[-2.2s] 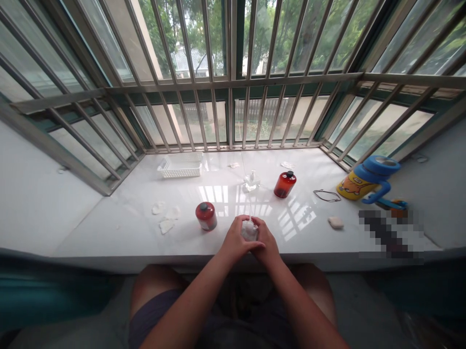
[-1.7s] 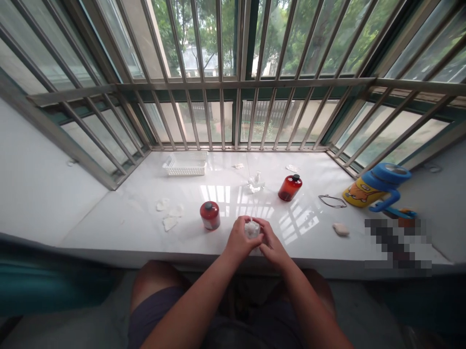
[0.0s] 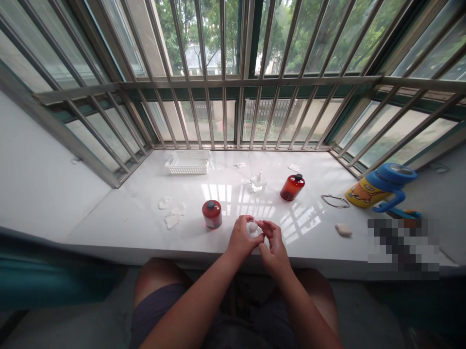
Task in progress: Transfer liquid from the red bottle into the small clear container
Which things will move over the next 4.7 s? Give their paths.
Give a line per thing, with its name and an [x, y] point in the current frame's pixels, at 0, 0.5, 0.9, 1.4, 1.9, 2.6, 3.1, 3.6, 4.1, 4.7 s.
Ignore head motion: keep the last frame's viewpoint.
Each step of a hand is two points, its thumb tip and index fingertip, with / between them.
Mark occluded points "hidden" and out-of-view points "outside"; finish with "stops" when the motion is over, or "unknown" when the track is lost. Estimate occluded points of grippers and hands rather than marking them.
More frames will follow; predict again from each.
small clear pump bottle: [253, 230] [254, 229] [254, 230] [254, 229] [254, 230] [253, 230] [251, 229] [251, 228] [252, 228] [249, 220]
left hand: [261, 236]/[252, 220] [261, 234]/[253, 221] [260, 236]/[254, 222] [260, 236]/[254, 222] [260, 235]/[254, 222] [260, 235]/[255, 222] [258, 236]/[252, 220] [254, 233]/[251, 219] [256, 244]/[249, 213] [225, 207]/[216, 195]
right hand: [259, 244]/[264, 224] [262, 240]/[266, 227] [259, 242]/[267, 226] [261, 242]/[268, 227] [258, 243]/[266, 225] [259, 239]/[261, 227] [252, 229]/[257, 225] [251, 228]/[260, 230] [248, 227]/[247, 219] [248, 214]/[248, 210]

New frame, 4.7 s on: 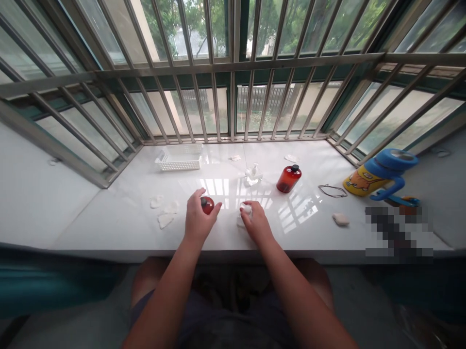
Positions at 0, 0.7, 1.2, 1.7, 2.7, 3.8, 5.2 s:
red bottle with black cap: [207, 207] [266, 195] [257, 169] stops
red bottle with black cap: [288, 178] [288, 178] [288, 178] [288, 178] [258, 159] [197, 191] [186, 212]
small clear pump bottle: [245, 215] [292, 207] [300, 194] [295, 179] [285, 181] [286, 177] [286, 177]
small clear pump bottle: [253, 175] [253, 175] [254, 172] [254, 173] [188, 184] stops
left hand: [218, 204]/[207, 192] [280, 196]/[271, 183] [265, 176]/[254, 165] [261, 179]/[254, 167] [272, 151]/[264, 145] [207, 185]/[204, 183] [201, 207]/[197, 204]
right hand: [243, 210]/[243, 205] [291, 198]/[295, 196] [299, 186]/[303, 185] [294, 170]/[297, 170] [279, 177]/[280, 176] [305, 173]/[304, 168] [177, 181]/[179, 175]

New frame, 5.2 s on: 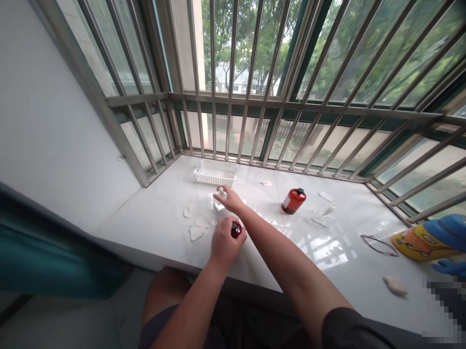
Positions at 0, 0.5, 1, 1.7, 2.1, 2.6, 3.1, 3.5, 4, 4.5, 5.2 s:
red bottle with black cap: [235, 232] [234, 232] [248, 227] [254, 232] stops
small clear pump bottle: [219, 199] [250, 218] [288, 252] stops
left hand: [240, 228]/[238, 225] [240, 229]/[239, 224] [248, 221]/[243, 216] [250, 222]/[240, 214] [251, 223]/[244, 216] stops
right hand: [215, 195]/[217, 189] [251, 210]/[249, 208] [292, 246]/[298, 242] [292, 245]/[293, 242] [292, 246]/[294, 242] [295, 246]/[288, 241] [288, 247]/[295, 242] [291, 246]/[297, 245] [293, 246]/[295, 242] [289, 246]/[290, 240] [289, 247]/[290, 240]

